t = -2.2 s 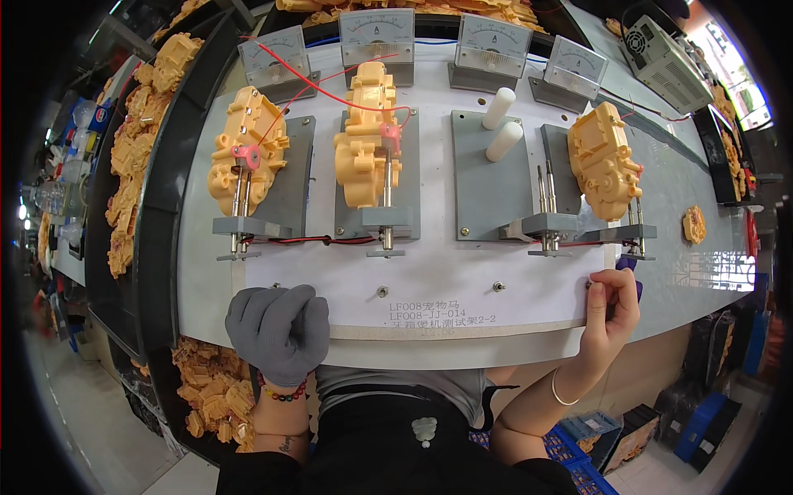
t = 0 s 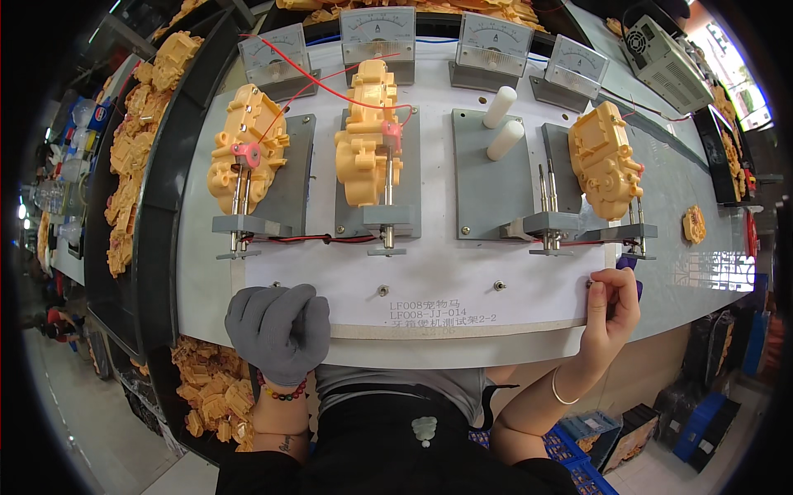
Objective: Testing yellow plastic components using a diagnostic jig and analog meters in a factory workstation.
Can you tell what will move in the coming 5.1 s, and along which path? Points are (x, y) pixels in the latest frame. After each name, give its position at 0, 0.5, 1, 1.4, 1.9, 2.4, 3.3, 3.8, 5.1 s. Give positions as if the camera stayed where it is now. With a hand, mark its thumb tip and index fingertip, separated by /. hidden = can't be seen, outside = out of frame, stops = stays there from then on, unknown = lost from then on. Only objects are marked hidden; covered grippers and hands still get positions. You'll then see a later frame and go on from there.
left hand: (313, 295)/(306, 289) (313, 295)/(306, 290) (313, 296)/(305, 289) (314, 295)/(307, 289) (313, 296)/(307, 289) (314, 295)/(307, 288) (315, 294)/(307, 290) (306, 294)/(304, 291) (354, 324)/(347, 310)

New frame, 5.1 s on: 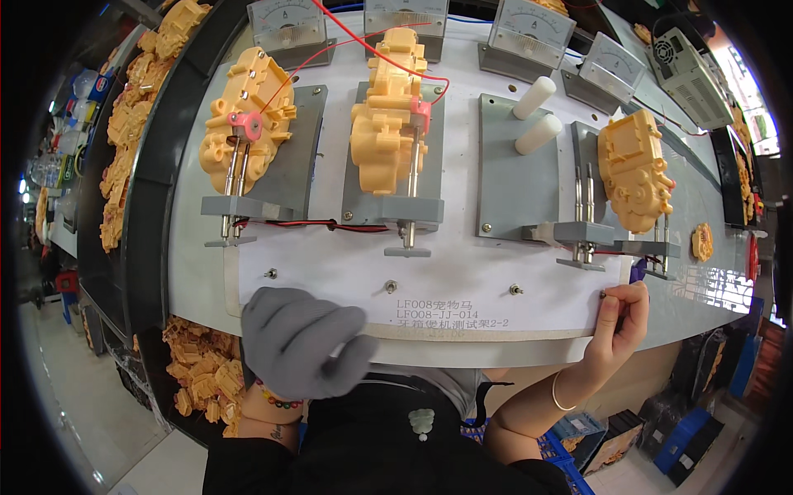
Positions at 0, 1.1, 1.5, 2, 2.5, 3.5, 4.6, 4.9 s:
left hand: (357, 319)/(351, 306) (387, 331)/(379, 314) (387, 335)/(371, 323) (388, 337)/(378, 323) (386, 341)/(374, 323) (391, 339)/(375, 321) (316, 279)/(305, 280) (318, 281)/(310, 281)
right hand: (608, 293)/(608, 299) (616, 324)/(617, 310) (617, 324)/(618, 308) (618, 310)/(622, 302) (620, 311)/(620, 306) (621, 312)/(623, 303) (613, 316)/(632, 298) (617, 315)/(631, 297)

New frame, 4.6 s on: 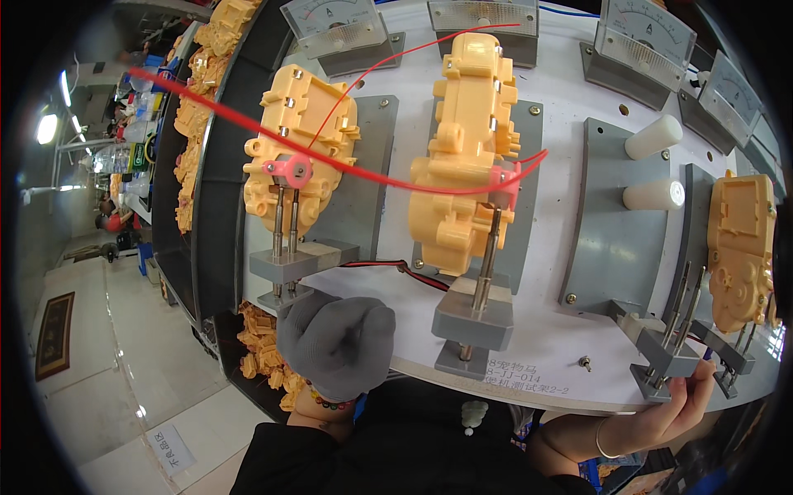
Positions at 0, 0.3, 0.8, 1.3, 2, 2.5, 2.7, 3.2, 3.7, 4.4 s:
left hand: (382, 305)/(371, 307) (384, 307)/(376, 308) (384, 311)/(378, 310) (390, 310)/(386, 308) (352, 299)/(344, 275) (357, 297)/(346, 269) (358, 296)/(349, 269) (366, 303)/(363, 295) (489, 335)/(480, 306) (488, 330)/(476, 305)
right hand: (676, 381)/(700, 363) (679, 382)/(699, 363) (680, 382)/(700, 363) (679, 368)/(682, 362) (683, 361)/(685, 345) (683, 357)/(689, 336) (682, 362)/(689, 343) (677, 359)/(674, 361) (676, 362)/(675, 360) (680, 350)/(674, 361)

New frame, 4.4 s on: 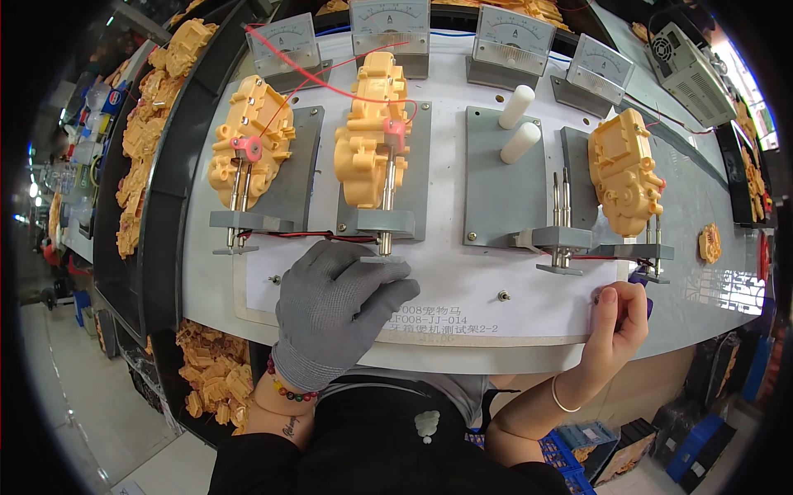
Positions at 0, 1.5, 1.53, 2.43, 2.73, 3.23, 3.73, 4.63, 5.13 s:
yellow plastic gearbox with pink cap and red wire: (250, 142) (250, 142) (250, 142) (250, 142) (252, 116) hidden hidden hidden hidden
yellow plastic gearbox with pink cap and red wire: (373, 131) (373, 131) (373, 131) (373, 131) (373, 131) (373, 131) (397, 129) outside hidden
left hand: (412, 290)/(397, 268) (345, 296)/(325, 276) (326, 293)/(301, 271) (142, 187)/(160, 157) (268, 116)/(271, 104) (162, 90)/(142, 78) (388, 107)/(420, 96) outside (147, 42)/(124, 39)
right hand: (605, 287)/(603, 299) (603, 309)/(613, 302) (605, 315)/(619, 306) (294, 358)/(297, 265) (254, 310)/(238, 252) (374, 297)/(412, 209) (386, 316)/(384, 266) (383, 338)/(375, 283) (624, 305)/(673, 265)

